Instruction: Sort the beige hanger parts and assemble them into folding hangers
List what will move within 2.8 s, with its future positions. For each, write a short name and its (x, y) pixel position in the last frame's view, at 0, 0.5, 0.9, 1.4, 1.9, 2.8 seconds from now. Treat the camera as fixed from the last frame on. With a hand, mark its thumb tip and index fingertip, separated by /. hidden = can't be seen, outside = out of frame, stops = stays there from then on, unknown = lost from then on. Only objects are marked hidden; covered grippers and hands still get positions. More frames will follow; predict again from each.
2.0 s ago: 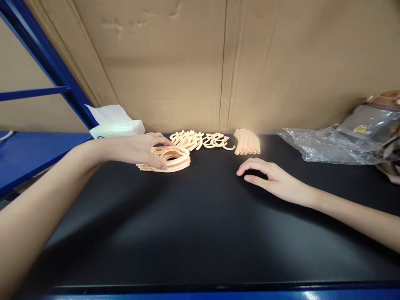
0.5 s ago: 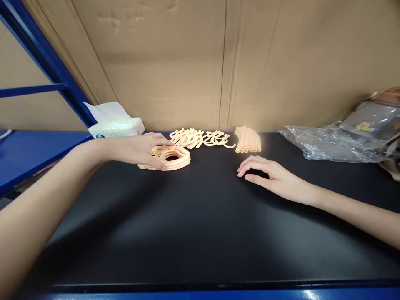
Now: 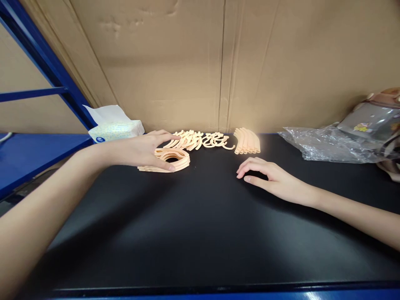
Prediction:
long curved beige hanger arm: hidden hidden hidden hidden (256, 140) (259, 123)
long curved beige hanger arm: hidden hidden hidden hidden (254, 139) (257, 123)
left hand: (177, 165)/(179, 137) (229, 200)/(232, 173) (229, 198)/(232, 175) stops
right hand: (245, 178)/(240, 181) (245, 177)/(239, 179) (254, 148)/(249, 152) unknown

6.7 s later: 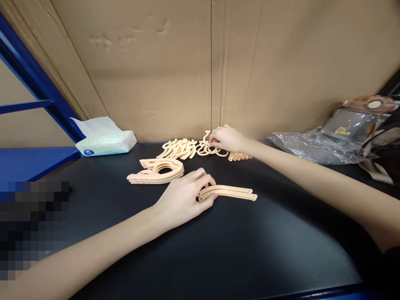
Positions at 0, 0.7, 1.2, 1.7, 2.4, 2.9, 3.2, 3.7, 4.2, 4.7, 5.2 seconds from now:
beige hanger hook: (208, 137) (243, 173) (248, 173) (244, 174) (244, 173) (245, 173) (246, 173) (245, 174) (247, 175) stops
pair of short beige hanger end pieces: hidden (166, 151) (166, 151) (166, 151) (165, 150) (162, 149) (157, 149) (153, 148) (181, 154) (229, 164) (218, 166)
left hand: (215, 194)/(213, 190) (174, 144)/(164, 146) (171, 151)/(161, 151) (175, 147)/(164, 147) (172, 148)/(166, 147) (168, 147)/(165, 146) (168, 147)/(164, 145) (165, 146)/(161, 144) unknown
right hand: (211, 142)/(213, 147) (252, 182)/(251, 184) (248, 181)/(257, 185) (239, 180)/(251, 183) (240, 180)/(251, 184) (242, 179)/(253, 184) (241, 180)/(252, 184) (239, 177)/(254, 183) (243, 172)/(258, 179) (230, 162)/(226, 166) (233, 158)/(231, 161)

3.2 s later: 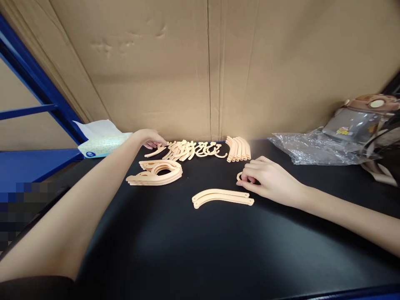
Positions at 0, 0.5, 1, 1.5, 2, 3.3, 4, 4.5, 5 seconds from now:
pair of short beige hanger end pieces: (156, 151) (152, 149) (178, 155) (225, 166) (214, 168) (215, 174) (216, 175) (214, 178) (214, 180)
right hand: (238, 181)/(249, 185) (236, 179)/(251, 185) (240, 174)/(254, 180) (225, 164)/(222, 168) (229, 160)/(228, 162) (229, 169)/(226, 170) (227, 173)/(224, 172) (226, 177)/(224, 174) (228, 176)/(226, 178)

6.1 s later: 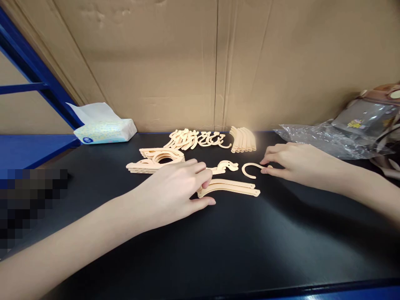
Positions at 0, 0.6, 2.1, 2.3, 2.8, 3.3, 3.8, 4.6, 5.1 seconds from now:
long curved beige hanger arm: (228, 187) (234, 196) (175, 183) (181, 186) (202, 177) (206, 181) stops
beige hanger hook: (253, 166) (253, 152) (252, 152) (249, 152) (238, 141) (239, 148) (237, 151) stops
left hand: (212, 200)/(200, 193) (212, 197)/(203, 196) (210, 173)/(207, 185) (214, 177)/(212, 187) (224, 176)/(220, 173) (226, 183)/(225, 178) (224, 182)/(224, 184) stops
right hand: (262, 168)/(263, 168) (253, 162)/(251, 167) (249, 160)/(249, 164) (246, 162)/(246, 165) (236, 151)/(238, 154) (237, 158)/(238, 154) (235, 161)/(235, 153) (233, 163)/(236, 156) (235, 162)/(231, 142)

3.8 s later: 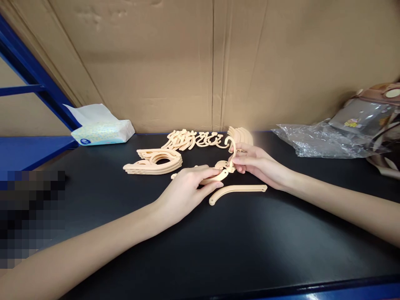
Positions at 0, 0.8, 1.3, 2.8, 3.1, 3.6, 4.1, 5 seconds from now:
long curved beige hanger arm: (204, 182) (203, 181) (202, 182) (199, 186) (200, 190) (194, 191) (193, 193) (193, 203)
long curved beige hanger arm: (238, 188) (238, 188) (238, 188) (238, 188) (238, 188) (232, 190) (233, 178) (236, 184)
beige hanger hook: (233, 152) (231, 151) (232, 152) (233, 154) (223, 150) (211, 151) (211, 152) (221, 159)
left hand: (221, 182)/(221, 184) (218, 182)/(219, 182) (219, 183)/(222, 182) (218, 182)/(217, 182) (222, 183)/(222, 171) (214, 167)/(215, 172) (215, 170)/(216, 172) (224, 181)/(224, 177)
right hand: (232, 161)/(232, 153) (229, 163)/(232, 157) (231, 163)/(228, 143) (228, 167)/(228, 149) (230, 165)/(232, 157) (227, 195)/(222, 191) (238, 176)/(224, 179) (227, 191)/(230, 187)

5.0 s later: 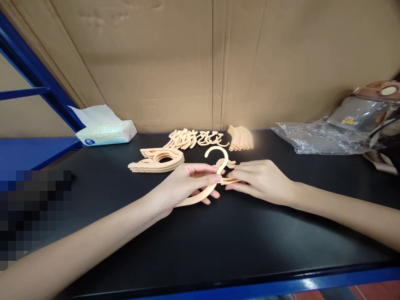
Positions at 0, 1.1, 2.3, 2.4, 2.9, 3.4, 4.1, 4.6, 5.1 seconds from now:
long curved beige hanger arm: (196, 198) (195, 196) (194, 198) (194, 199) (186, 194) (190, 189) (231, 198) (245, 196) (245, 191)
long curved beige hanger arm: (236, 180) (236, 185) (237, 188) (237, 188) (239, 185) (227, 165) (235, 163) (242, 174) (240, 172)
beige hanger hook: (222, 157) (221, 155) (223, 159) (223, 161) (225, 166) (220, 164) (235, 168) (240, 180) (244, 178)
left hand: (225, 177)/(225, 174) (222, 174)/(224, 175) (224, 177)/(225, 182) (223, 178)/(224, 183) (222, 182)/(223, 191) (226, 180)/(217, 188) (223, 199)/(226, 196) (222, 196)/(230, 194) (213, 172)/(216, 168)
right hand: (228, 187)/(231, 184) (226, 188)/(240, 190) (225, 191)/(238, 192) (226, 191)/(237, 193) (224, 191)/(238, 188) (225, 184)/(235, 169) (240, 168)/(236, 163) (242, 176)/(231, 176) (245, 171)/(237, 174)

